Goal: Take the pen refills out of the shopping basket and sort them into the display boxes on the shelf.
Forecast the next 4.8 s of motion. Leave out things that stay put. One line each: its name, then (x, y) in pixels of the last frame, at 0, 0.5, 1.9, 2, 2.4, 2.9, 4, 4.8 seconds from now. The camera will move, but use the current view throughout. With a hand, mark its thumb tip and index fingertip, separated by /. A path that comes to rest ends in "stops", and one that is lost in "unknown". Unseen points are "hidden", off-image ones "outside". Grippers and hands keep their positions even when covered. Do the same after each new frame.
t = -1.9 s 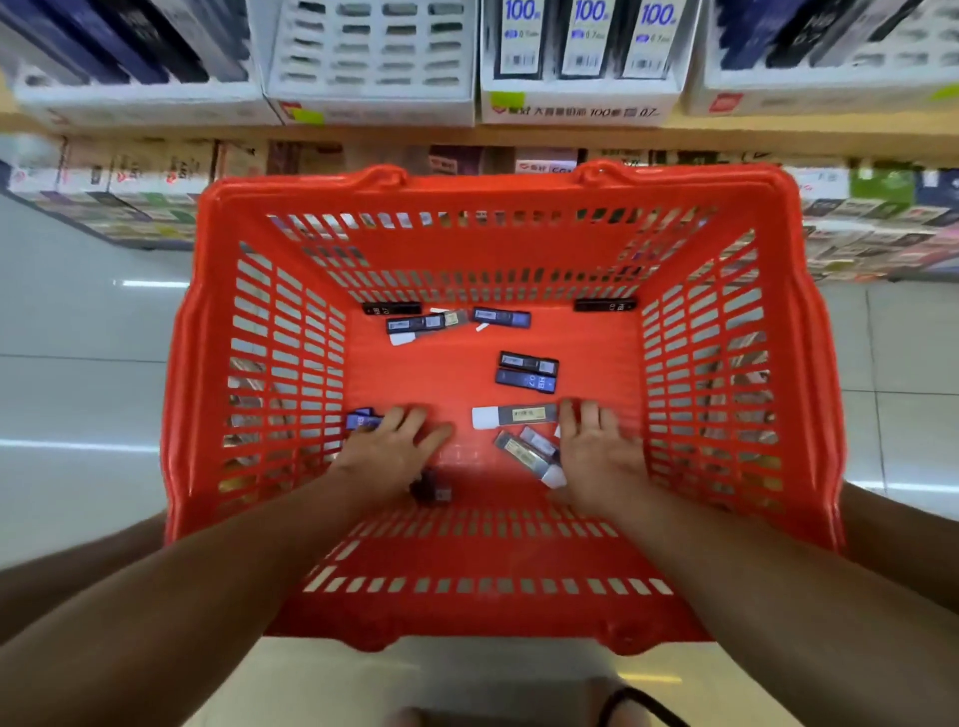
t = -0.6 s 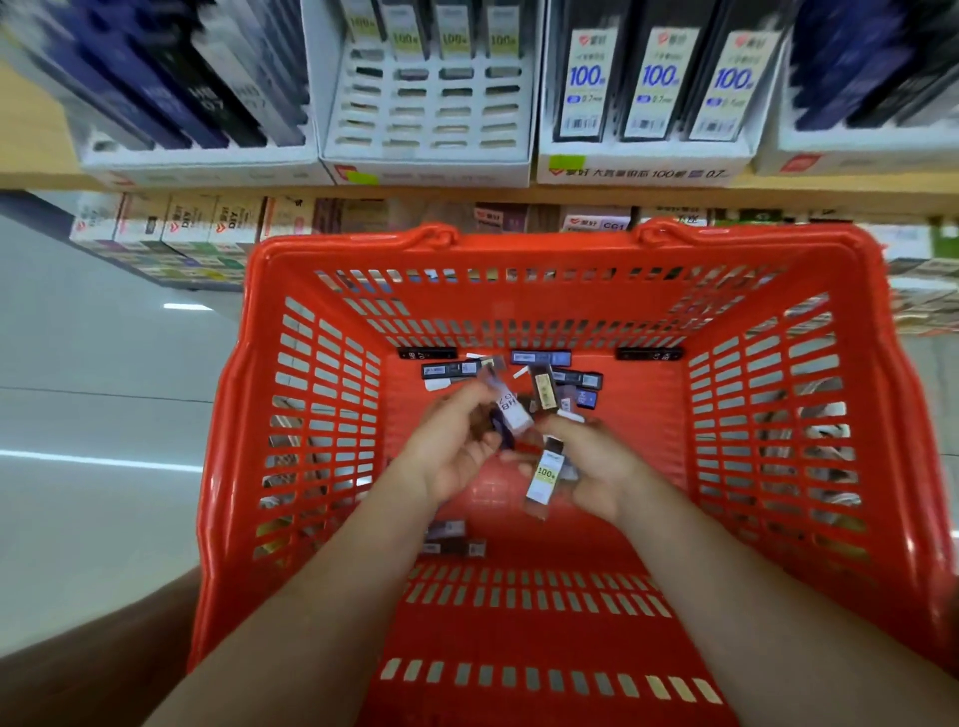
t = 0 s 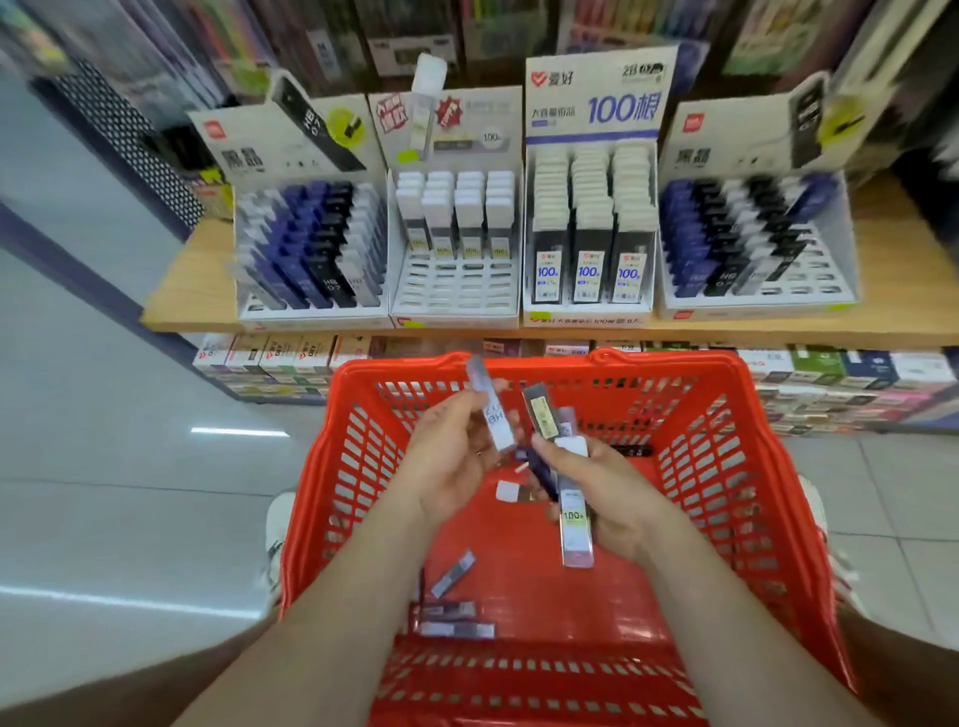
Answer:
translucent grey refill case: (490, 403) (495, 319) (236, 227) (239, 227) (245, 228) hidden hidden hidden
blue refill case: (539, 471) (571, 400) (415, 292) (409, 288) (273, 259) (283, 246) (613, 188) (851, 183)
white-capped refill case: (574, 504) (617, 429) (440, 351) (433, 348) (295, 316) (332, 315) (672, 310) (848, 321)
white-capped refill case: (544, 417) (576, 314) (413, 262) (408, 261) (244, 213) (275, 204) (678, 164) outside
translucent grey refill case: (566, 423) (608, 317) hidden hidden hidden hidden hidden hidden
left hand: (491, 398)/(512, 387) (510, 316)/(505, 293) (226, 212)/(233, 198) (230, 212)/(239, 205) (222, 208)/(242, 192) (243, 176)/(255, 177) (624, 180)/(625, 133) (851, 158)/(859, 154)
right hand: (525, 441)/(520, 448) (531, 349)/(542, 364) unknown

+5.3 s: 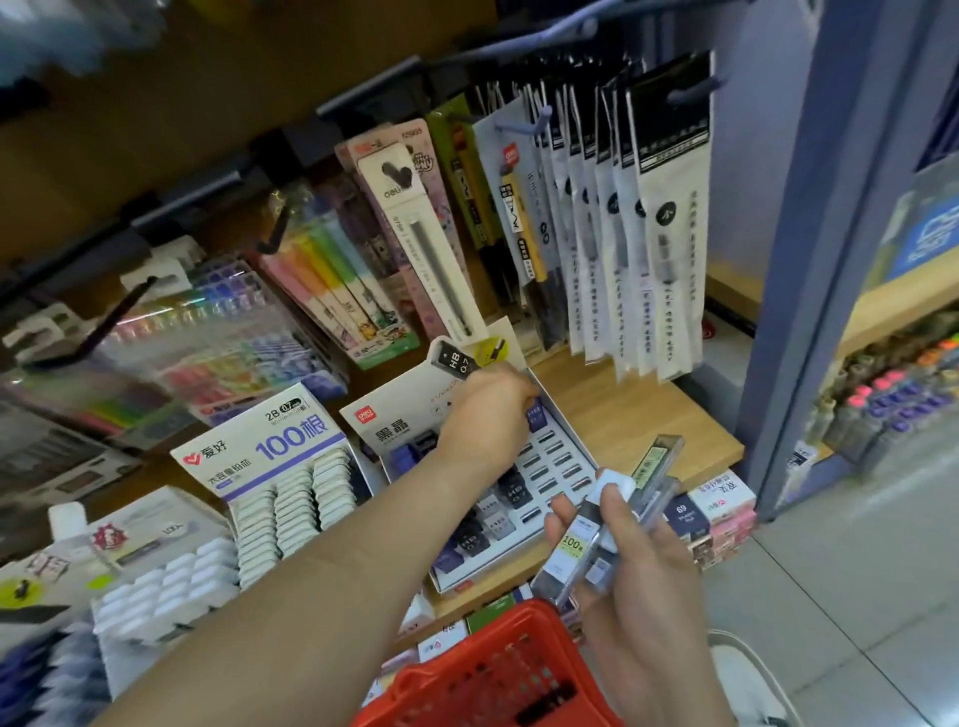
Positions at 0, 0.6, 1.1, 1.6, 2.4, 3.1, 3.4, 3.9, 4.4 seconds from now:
white-capped refill case: (580, 540) (561, 561) (449, 538) (304, 634) (119, 683) (221, 620) (224, 620) stops
white-capped refill case: (649, 472) (573, 479) (513, 492) (374, 548) (316, 637) (293, 655) (274, 665) (223, 691) outside
translucent grey refill case: (637, 532) (595, 507) (529, 581) (395, 564) (325, 637) (310, 679) (294, 662) (293, 631) (210, 724)
left hand: (511, 399)/(537, 393) (559, 516)/(558, 469) (427, 472)/(419, 461) (221, 638)/(210, 635) (74, 672)/(90, 675) (183, 618)/(203, 588) (196, 611)/(202, 603) outside outside
right hand: (601, 482)/(584, 477) (542, 498)/(519, 497) (479, 528)/(442, 525) (339, 585)/(334, 601) (290, 648)/(273, 641) (264, 662)/(261, 662) (240, 685)/(241, 690) (199, 683)/(244, 604) outside

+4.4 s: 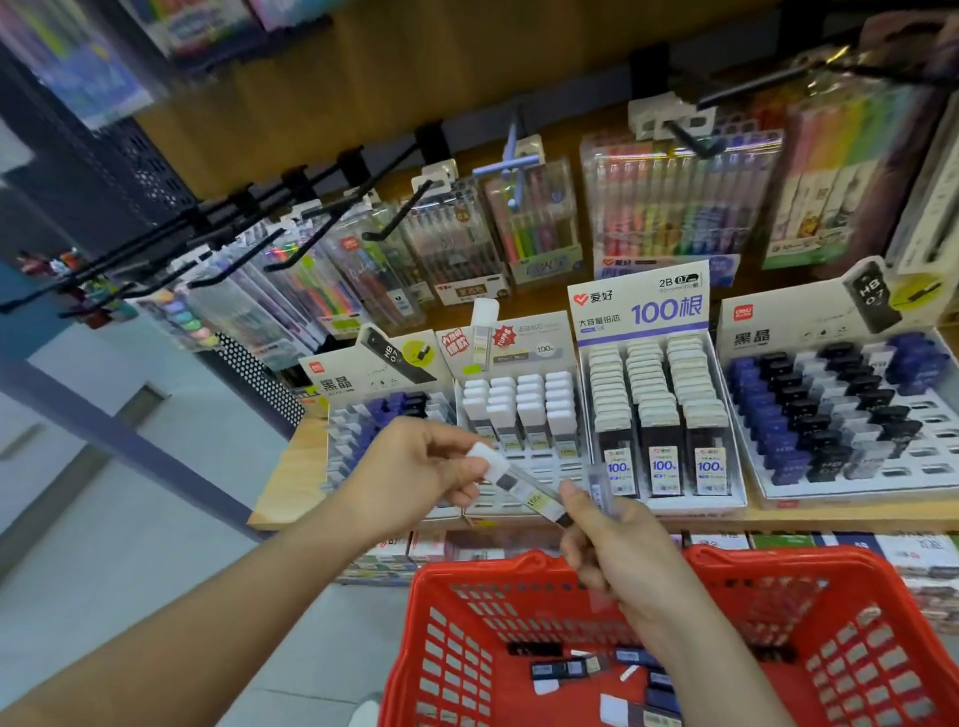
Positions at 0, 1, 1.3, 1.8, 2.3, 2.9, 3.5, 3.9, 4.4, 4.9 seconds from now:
white-capped refill case: (520, 484) (477, 428) stops
translucent grey refill case: (602, 495) (601, 511) (606, 495) (572, 493) (350, 455) (322, 453) (330, 450) (332, 453) hidden hidden
left hand: (475, 463)/(487, 454) (466, 407)/(467, 401) (468, 408)/(470, 406) (528, 481)/(531, 473) (312, 430)/(318, 419) (319, 436)/(321, 431) (310, 435)/(332, 422) (323, 434)/(333, 437) (370, 462)/(393, 460) outside
right hand: (560, 479)/(562, 534) (592, 494)/(584, 480) (592, 510)/(594, 486) (563, 465)/(551, 468) (418, 469)/(394, 486) (406, 482)/(398, 438) (411, 484)/(400, 447) (424, 484)/(406, 442) (571, 644)/(557, 631) outside/(658, 663)

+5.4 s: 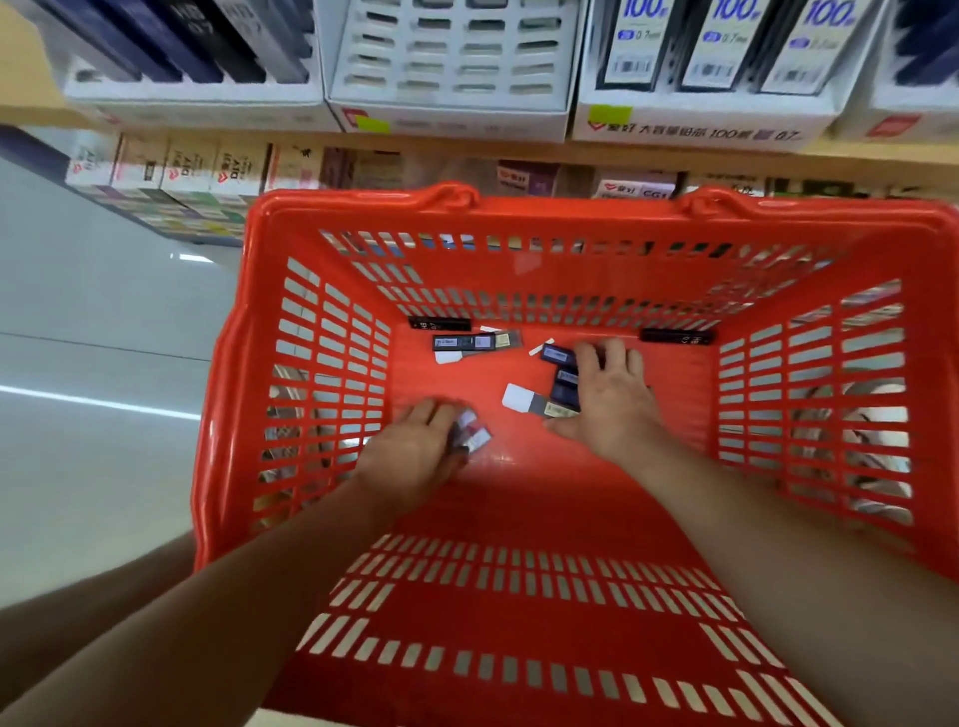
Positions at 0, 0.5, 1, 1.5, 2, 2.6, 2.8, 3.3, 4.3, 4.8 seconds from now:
translucent grey refill case: (462, 424) (484, 414) (523, 381) (505, 300) (453, 170) hidden hidden hidden outside hidden
translucent grey refill case: (474, 441) (484, 432) (542, 388) (563, 340) (587, 292) outside hidden outside outside outside
translucent grey refill case: hidden hidden hidden hidden (687, 265) hidden hidden hidden outside outside
white-capped refill case: (539, 403) (546, 416) (572, 392) (611, 318) (624, 175) hidden hidden hidden outside outside
blue refill case: (565, 396) (559, 432) (592, 445) (614, 454) (736, 643) hidden hidden hidden outside outside
black refill case: (566, 378) (580, 384) (597, 393) (657, 344) (900, 333) hidden hidden hidden outside outside
left hand: (470, 456)/(466, 400) (479, 448)/(471, 405) (537, 390)/(551, 396) (542, 306)/(576, 316) (511, 158)/(661, 300) unknown
right hand: (543, 427)/(576, 355) (555, 450)/(579, 421) (551, 392)/(537, 398) (559, 332)/(558, 314) (540, 286)/(545, 289) unknown

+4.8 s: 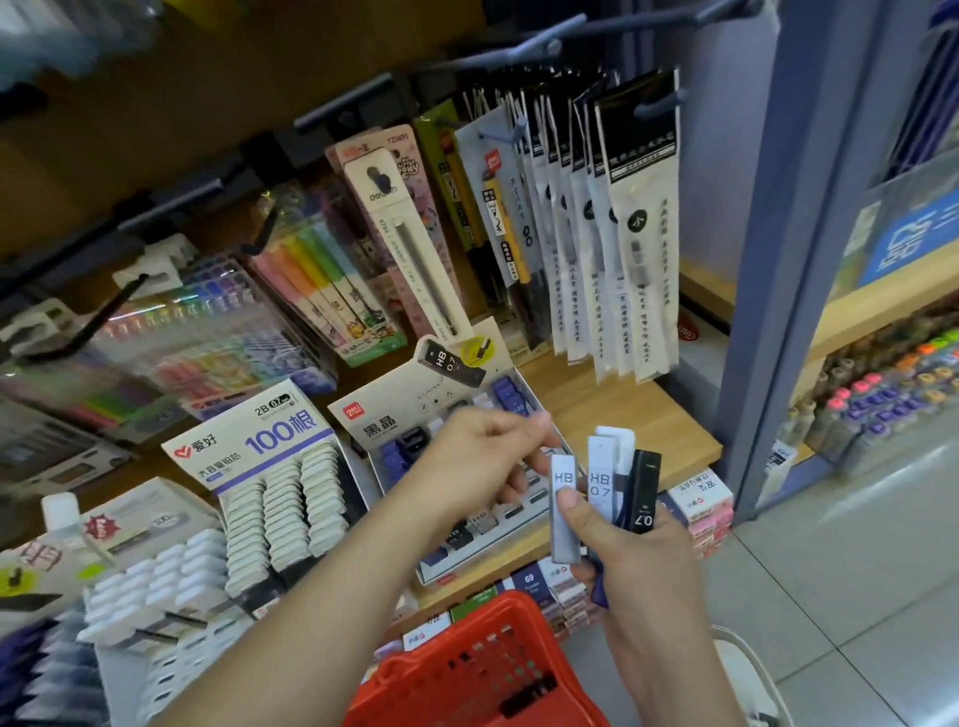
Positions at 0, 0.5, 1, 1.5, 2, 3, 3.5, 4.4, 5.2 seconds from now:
translucent grey refill case: (565, 507) (501, 437) (498, 430) (501, 433) (505, 437) hidden hidden hidden hidden
translucent grey refill case: (601, 484) (617, 471) (572, 489) (551, 477) (535, 477) outside outside outside hidden
white-capped refill case: (617, 465) (633, 444) (609, 482) (618, 482) (615, 493) outside outside outside outside
blue refill case: (602, 588) (604, 578) (596, 592) (604, 595) (606, 602) outside outside outside outside
black refill case: (643, 492) (645, 492) (631, 498) (640, 497) (652, 501) (149, 707) outside outside outside
left hand: (552, 423)/(564, 445) (477, 421)/(487, 407) (491, 413)/(497, 399) (507, 402)/(512, 421) (486, 457)/(492, 433) outside outside outside outside
right hand: (552, 492)/(562, 489) (583, 496)/(582, 493) (564, 491)/(570, 485) (562, 493)/(577, 495) (591, 478)/(577, 494) outside outside outside outside

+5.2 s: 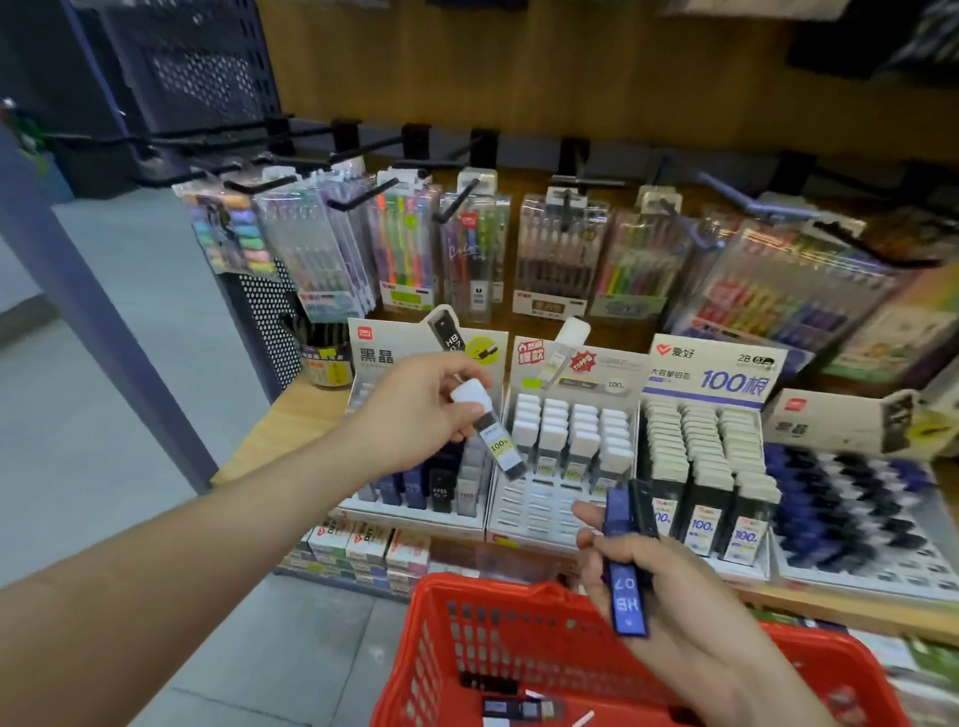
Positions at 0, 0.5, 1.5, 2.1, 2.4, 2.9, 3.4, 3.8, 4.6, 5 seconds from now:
white-capped refill case: (490, 430) (574, 456) (586, 458) hidden hidden hidden hidden hidden hidden hidden
blue refill case: (625, 577) (727, 591) (700, 557) (680, 528) (754, 546) (859, 549) outside (953, 479) (934, 510) outside
blue refill case: (619, 510) (724, 537) (719, 535) (735, 546) (819, 529) (934, 564) outside outside outside outside
black refill case: (644, 513) (750, 546) (755, 551) (780, 546) (857, 546) outside outside outside outside outside
left hand: (475, 405)/(492, 389) (579, 435)/(584, 429) (586, 445)/(594, 443) (644, 516)/(660, 492) (731, 557)/(717, 537) (879, 556)/(908, 505) outside outside (950, 486)/(954, 489) outside
right hand: (584, 546)/(559, 511) (694, 562)/(658, 545) (690, 540)/(675, 550) (714, 537)/(674, 547) (789, 517)/(767, 527) (899, 539)/(856, 529) outside outside outside outside

